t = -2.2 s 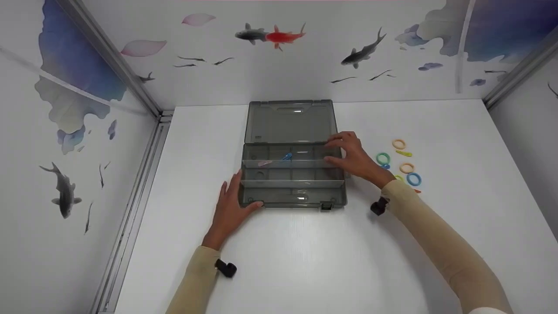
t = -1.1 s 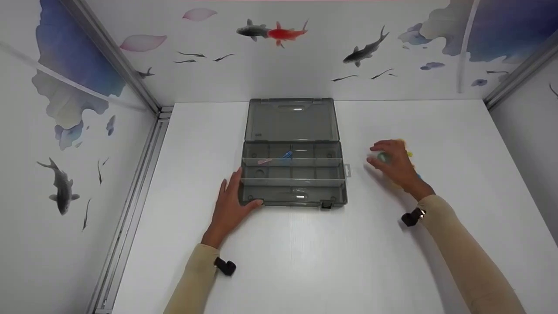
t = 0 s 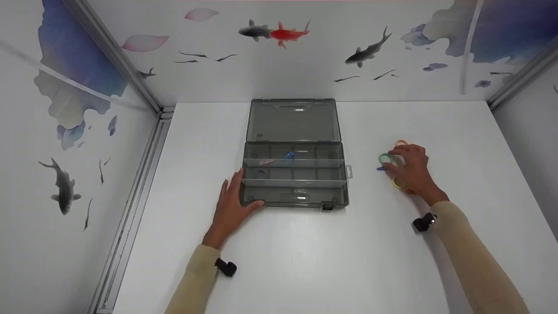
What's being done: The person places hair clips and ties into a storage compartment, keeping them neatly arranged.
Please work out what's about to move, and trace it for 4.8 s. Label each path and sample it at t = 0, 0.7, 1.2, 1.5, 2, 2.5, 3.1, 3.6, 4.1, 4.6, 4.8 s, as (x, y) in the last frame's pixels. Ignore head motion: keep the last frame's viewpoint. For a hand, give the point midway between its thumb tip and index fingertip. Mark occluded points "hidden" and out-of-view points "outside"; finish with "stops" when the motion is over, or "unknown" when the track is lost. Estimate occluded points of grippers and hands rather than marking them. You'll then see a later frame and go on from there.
green hair tie: (385, 160) (385, 159) (381, 160) (376, 161) (364, 162) (352, 167) (333, 175) stops
right hand: (389, 161) (389, 161) (386, 161) (380, 162) (367, 164) (355, 169) (340, 175) (338, 177) (345, 174) (362, 167) (369, 164)

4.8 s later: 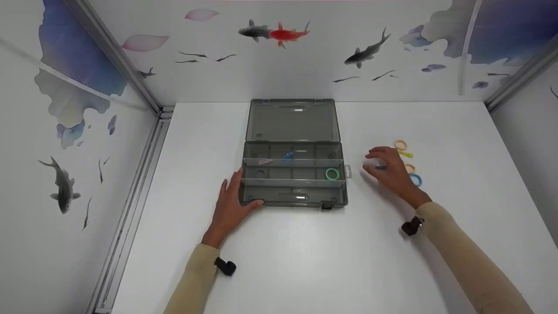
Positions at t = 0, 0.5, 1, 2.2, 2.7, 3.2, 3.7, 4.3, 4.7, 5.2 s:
light orange hair tie: (400, 145) (400, 145) (400, 145) (400, 145) (400, 144) (390, 144) (371, 149) (353, 152) (340, 156) (326, 165)
right hand: (368, 164) (384, 155) (394, 149) (403, 147) (402, 147) (391, 146) (373, 150) (356, 155) (342, 159) (329, 168)

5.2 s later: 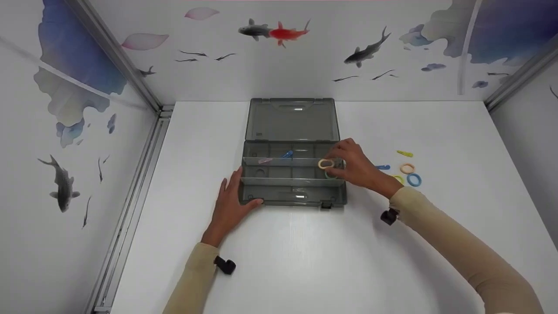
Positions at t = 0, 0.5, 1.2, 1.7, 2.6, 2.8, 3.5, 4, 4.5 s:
light orange hair tie: (326, 164) (318, 169) (314, 170) stops
right hand: (328, 167) (321, 172) (317, 173) (324, 170) (353, 167) (360, 170) (386, 171) (401, 171) (408, 171)

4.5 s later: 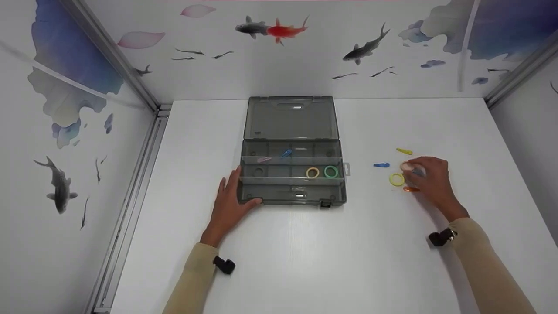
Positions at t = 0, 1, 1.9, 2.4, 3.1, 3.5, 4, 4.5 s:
blue hair tie: (416, 174) (414, 178) (407, 175) (382, 170) (356, 162) (346, 158) (333, 161) (320, 162)
right hand: (407, 169) (414, 178) (409, 177) (385, 173) (357, 164) (347, 161) (334, 164) (322, 166)

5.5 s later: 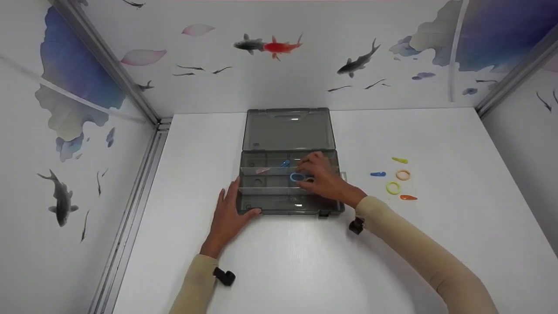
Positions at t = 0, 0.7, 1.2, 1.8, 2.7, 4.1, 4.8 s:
right hand: (300, 179) (295, 179) (297, 178) (324, 177) (370, 178) (396, 190) (395, 188)

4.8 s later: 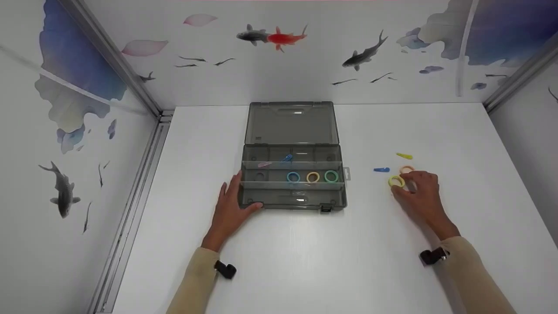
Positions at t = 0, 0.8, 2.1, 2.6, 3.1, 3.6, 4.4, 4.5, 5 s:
yellow hair tie: (396, 181) (374, 175) (332, 168) (317, 169) (301, 168) (290, 171) (279, 172) stops
right hand: (399, 184) (377, 177) (335, 171) (321, 171) (306, 171) (294, 173) (283, 173) stops

